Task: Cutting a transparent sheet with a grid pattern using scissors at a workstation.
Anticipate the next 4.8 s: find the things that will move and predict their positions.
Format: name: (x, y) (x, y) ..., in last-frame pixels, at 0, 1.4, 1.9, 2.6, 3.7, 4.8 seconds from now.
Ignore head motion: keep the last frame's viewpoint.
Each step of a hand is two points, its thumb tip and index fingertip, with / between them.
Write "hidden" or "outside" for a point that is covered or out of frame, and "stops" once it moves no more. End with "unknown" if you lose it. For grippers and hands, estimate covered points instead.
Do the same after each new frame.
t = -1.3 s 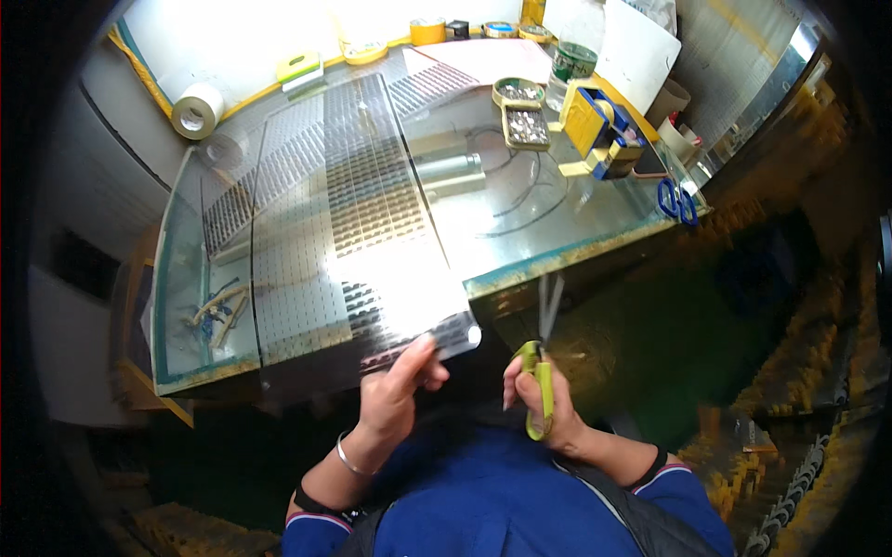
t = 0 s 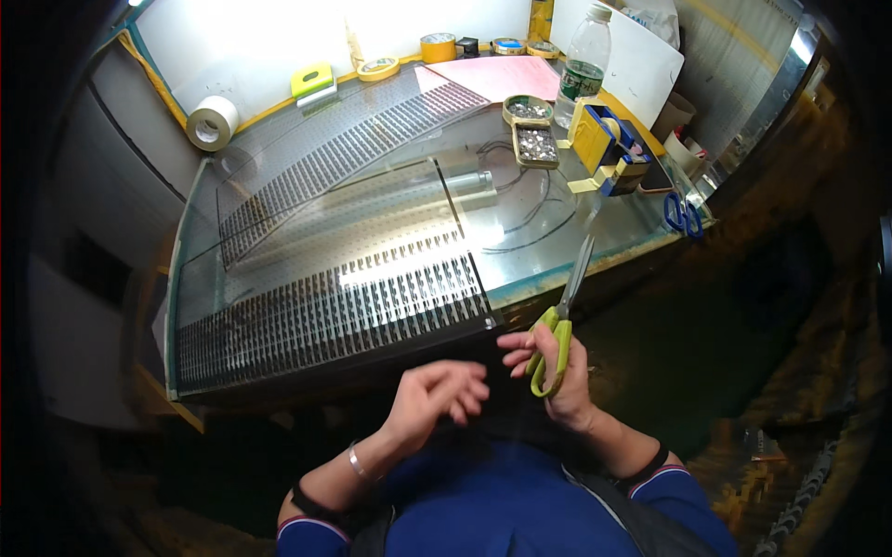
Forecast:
transparent grid-patterned sheet: (341, 278) (376, 298) (377, 299) (379, 312) (375, 235) (394, 246)
green-handled scissors: (563, 313) (531, 361) (531, 364) (590, 245) (550, 336) (528, 373)
left hand: (457, 370)/(476, 378) (517, 334)/(520, 342) (513, 338)/(516, 351) (509, 440)/(514, 437) (448, 348)/(468, 351) (509, 344)/(515, 352)
right hand: (541, 327)/(520, 337) (511, 371)/(490, 365) (516, 376)/(494, 384) (562, 261)/(541, 259) (540, 345)/(505, 352) (516, 388)/(493, 396)

